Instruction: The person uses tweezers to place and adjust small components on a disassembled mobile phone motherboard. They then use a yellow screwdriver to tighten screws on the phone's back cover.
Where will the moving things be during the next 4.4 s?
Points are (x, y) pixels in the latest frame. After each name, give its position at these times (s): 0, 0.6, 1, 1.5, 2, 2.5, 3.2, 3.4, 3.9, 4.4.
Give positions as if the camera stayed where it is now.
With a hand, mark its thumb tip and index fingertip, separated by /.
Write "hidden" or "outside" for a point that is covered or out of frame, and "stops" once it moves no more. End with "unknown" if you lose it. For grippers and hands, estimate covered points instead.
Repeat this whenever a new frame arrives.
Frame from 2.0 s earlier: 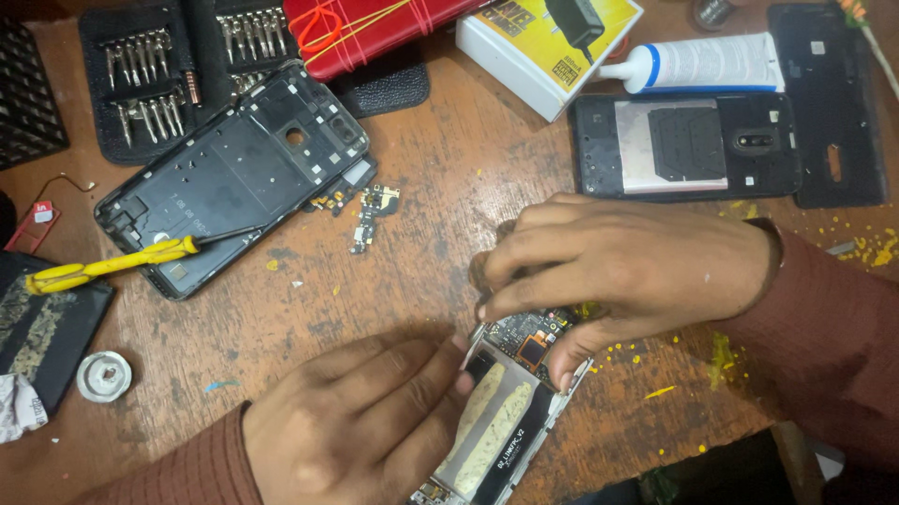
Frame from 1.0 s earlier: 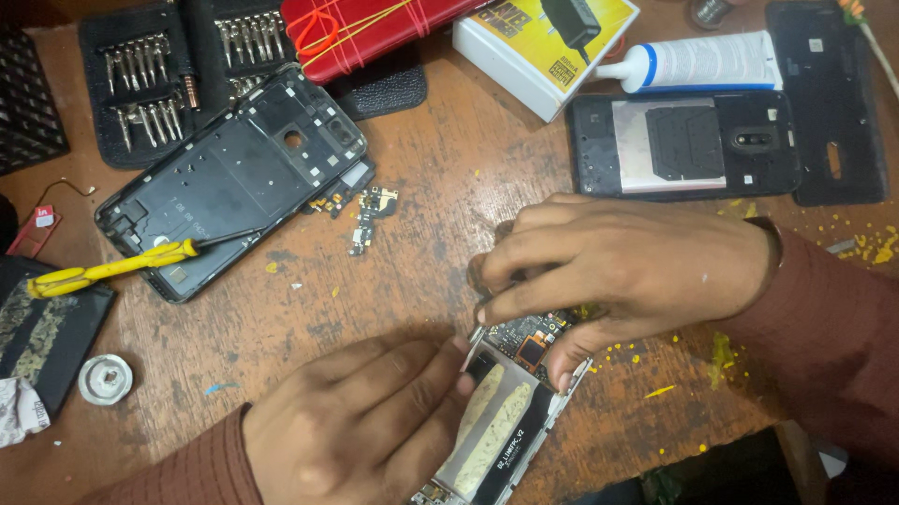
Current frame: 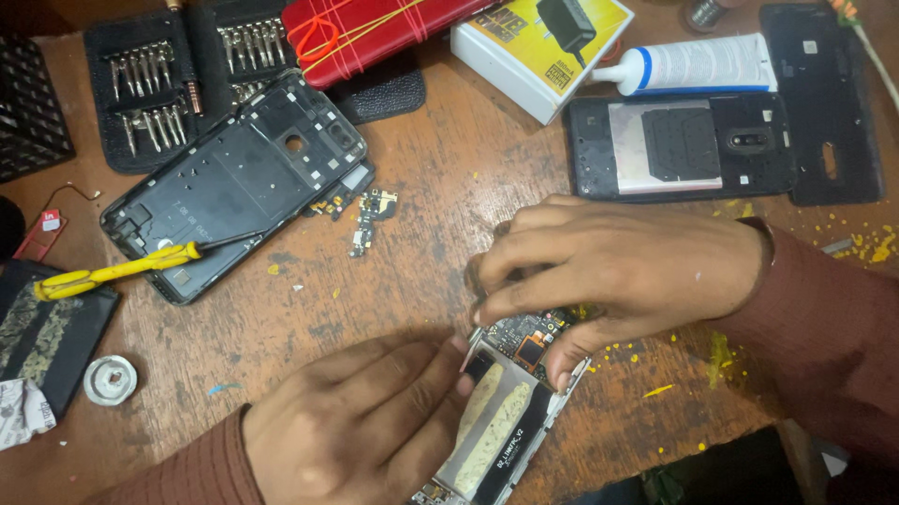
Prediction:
disassembled phone with exposed motherboard: (503, 407) (502, 407) (501, 407) (502, 409) (501, 401) (488, 402) (479, 398) (476, 403) (479, 399) (477, 376)
metal tweezers: hidden hidden hidden hidden hidden (431, 352) (348, 388) (355, 386) (371, 401) (379, 369)
left hand: (428, 418)/(452, 377) (421, 421)/(452, 370) (433, 412)/(454, 373) (434, 409)/(449, 380) (422, 414)/(441, 389) (407, 394)/(437, 360) (426, 371)/(410, 314) (435, 376)/(418, 309) (455, 428)/(429, 334) (466, 404)/(444, 313)
right hand: (565, 385)/(488, 320) (566, 390)/(489, 317) (566, 390)/(487, 319) (564, 389)/(486, 318) (564, 388)/(503, 334) (545, 378)/(503, 342) (562, 390)/(495, 332) (582, 390)/(486, 323) (585, 390)/(490, 326) (572, 374)/(499, 298)

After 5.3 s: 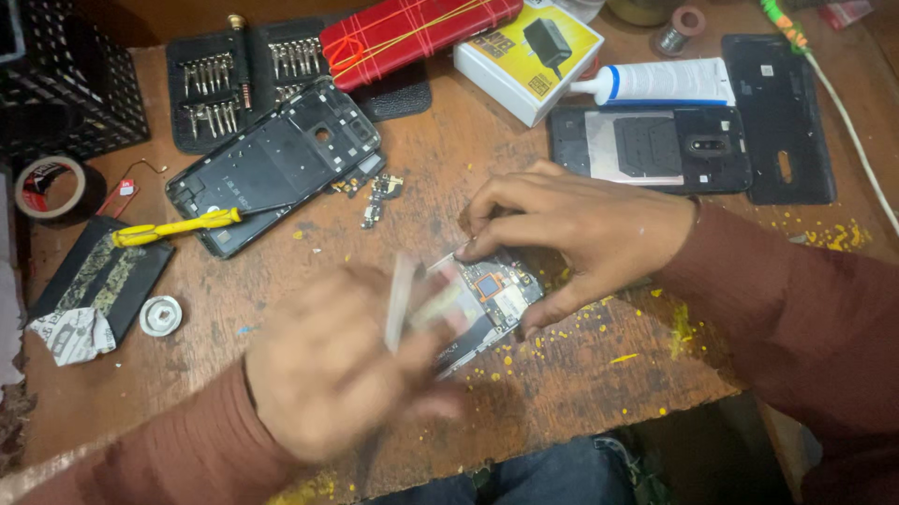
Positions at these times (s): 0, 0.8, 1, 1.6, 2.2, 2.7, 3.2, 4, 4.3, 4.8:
metal tweezers: (398, 316) (446, 387) (449, 386) (444, 391) (441, 395) (439, 394) (438, 392) (438, 397) stops
left hand: (455, 391)/(451, 314) (472, 412)/(492, 356) (456, 397)/(491, 360) (450, 395)/(486, 356) (442, 401)/(476, 359) (439, 405)/(476, 360) (438, 411)/(475, 360) (450, 392)/(480, 360) (451, 395)/(482, 360) (452, 402)/(482, 357)
right hand: (536, 344)/(467, 264) (533, 346)/(467, 263) (532, 345)/(467, 264) (531, 343)/(464, 264) (517, 291)/(461, 265) (517, 295)/(460, 268) (523, 297)/(459, 268) (527, 287)/(464, 249) (531, 285)/(463, 245) (532, 288)/(457, 246)

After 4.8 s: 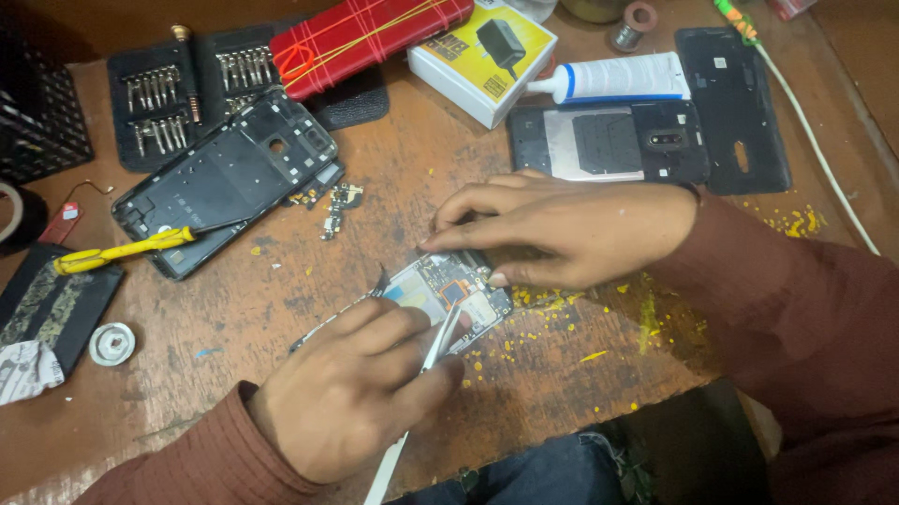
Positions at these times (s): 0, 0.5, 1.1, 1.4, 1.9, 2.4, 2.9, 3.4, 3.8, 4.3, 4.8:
disassembled phone with exposed motherboard: (403, 314) (400, 315) (400, 319) (401, 319) (401, 320) (399, 319) (399, 319) (401, 319) (402, 318) (417, 326) (420, 323)
metal tweezers: (412, 408) (439, 417) (434, 395) (438, 395) (437, 396) (434, 398) (434, 391) (433, 384) (437, 393) (277, 391) (364, 407)
left hand: (424, 411)/(452, 363) (470, 385)/(496, 327) (476, 354)/(470, 333) (475, 358)/(472, 333) (472, 370)/(467, 343) (469, 377)/(462, 352) (469, 367)/(465, 340) (471, 361)/(463, 337) (473, 373)/(466, 342) (359, 305)/(343, 303) (406, 352)/(391, 343)
right hand: (501, 289)/(423, 251) (514, 320)/(422, 251) (514, 328)/(422, 257) (515, 330)/(420, 257) (515, 329)/(423, 258) (516, 328)/(425, 259) (517, 328)/(426, 258) (518, 326)/(427, 258) (517, 326)/(425, 257) (523, 327)/(436, 254) (492, 294)/(439, 255)

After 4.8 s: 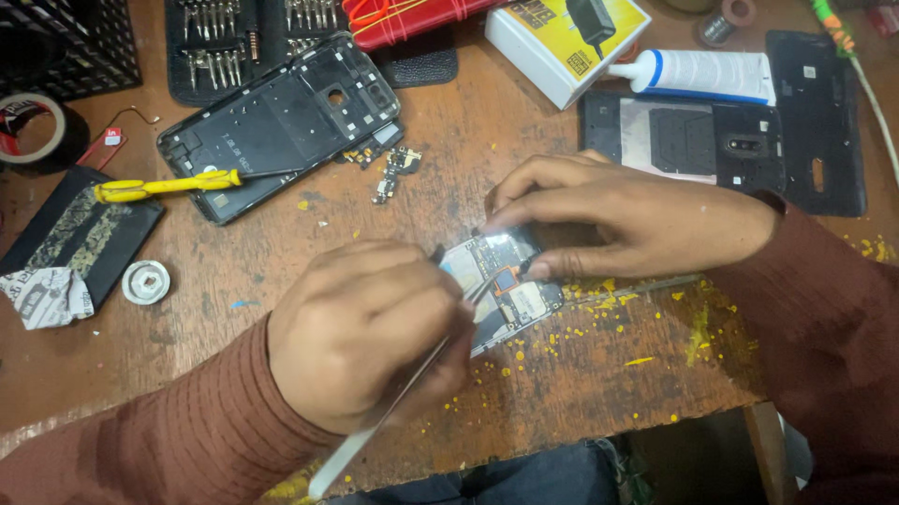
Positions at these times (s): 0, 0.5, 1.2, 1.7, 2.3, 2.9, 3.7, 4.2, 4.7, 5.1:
disassembled phone with exposed motherboard: (457, 306) (455, 305) (450, 307) (457, 305) (449, 297) (450, 294) (445, 294) (446, 298) (452, 310) (452, 332)
metal tweezers: (405, 386) (388, 397) (337, 234) (444, 293) (471, 333) (463, 342) (463, 360) (456, 383) (414, 303) (398, 247)
left hand: (450, 335)/(441, 323) (416, 358)/(401, 341) (421, 223)/(396, 191) (474, 323)/(482, 286) (492, 355)/(500, 316) (485, 372)/(505, 316) (464, 367)/(496, 313) (516, 388)/(504, 335) (398, 324)/(449, 265) (373, 255)/(427, 220)
right hand: (536, 285)/(485, 238) (536, 282)/(488, 237) (560, 326)/(489, 230) (565, 340)/(486, 237) (556, 341)/(481, 235) (554, 345)/(479, 236) (550, 340)/(480, 236) (552, 339)/(487, 235) (543, 339)/(501, 255) (559, 349)/(510, 270)

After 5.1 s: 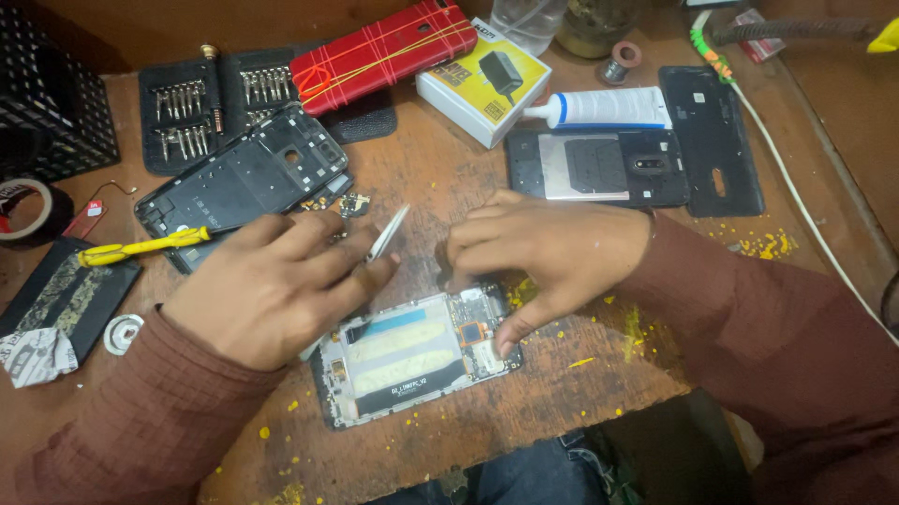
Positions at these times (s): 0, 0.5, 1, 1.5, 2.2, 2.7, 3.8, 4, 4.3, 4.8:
disassembled phone with exposed motherboard: (414, 353) (425, 373) stops
metal tweezers: (357, 281) (347, 291) stops
yellow screwdriver: (164, 243) (164, 243) (164, 243) (164, 243) (164, 243) (202, 220) (250, 153) (254, 178) (190, 153) (124, 121)
left hand: (336, 290)/(382, 254) (347, 302)/(375, 269) (249, 201)/(249, 181) outside (180, 172)/(161, 145) (210, 228)/(195, 185) (260, 175)/(249, 147) (249, 187)/(252, 146) (224, 170)/(207, 146) (185, 149)/(47, 64)
right hand: (512, 359)/(463, 292) (522, 362)/(465, 303) (522, 363)/(468, 300) (514, 356)/(479, 294) (487, 281)/(477, 284) (496, 293)/(480, 284) (490, 296)/(474, 285) (483, 301)/(467, 289) stops

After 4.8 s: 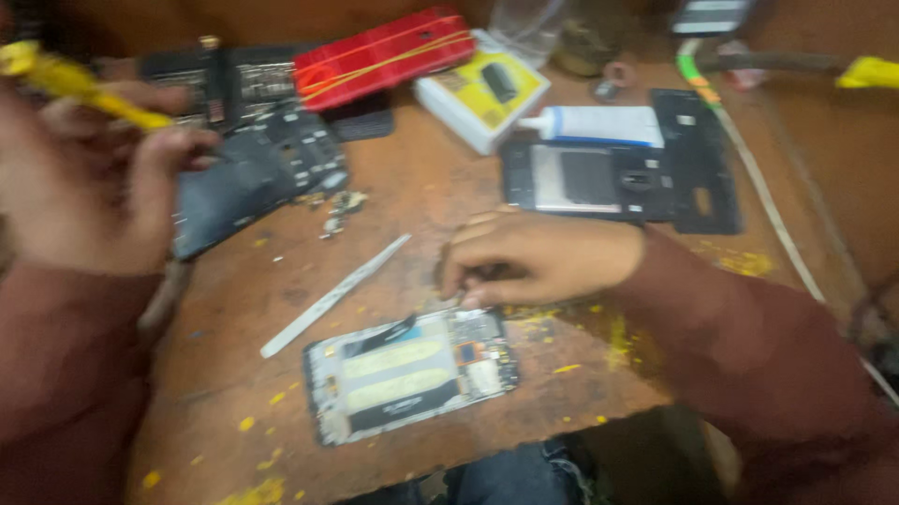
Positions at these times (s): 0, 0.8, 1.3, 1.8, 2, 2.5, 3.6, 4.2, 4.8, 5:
metal tweezers: (336, 295) (341, 287) (344, 283) (248, 186) (174, 173) (167, 196) (178, 191) (166, 186) (173, 195) (177, 196)
yellow screwdriver: (119, 107) (408, 277) (415, 206) (420, 182) stops
left hand: (180, 138)/(45, 44) (397, 308)/(391, 252) (356, 300)/(345, 263) (244, 198)/(231, 120) (167, 148)/(177, 86) (219, 180)/(211, 167) (241, 179)/(222, 177) (233, 177)/(213, 174) (237, 186)/(217, 180) (235, 186)/(216, 179)
right hand: (466, 310)/(450, 297) (449, 279)/(431, 260) (458, 222)/(442, 234) (455, 216)/(445, 227) (452, 219)/(446, 227) (458, 222)/(453, 222) stops

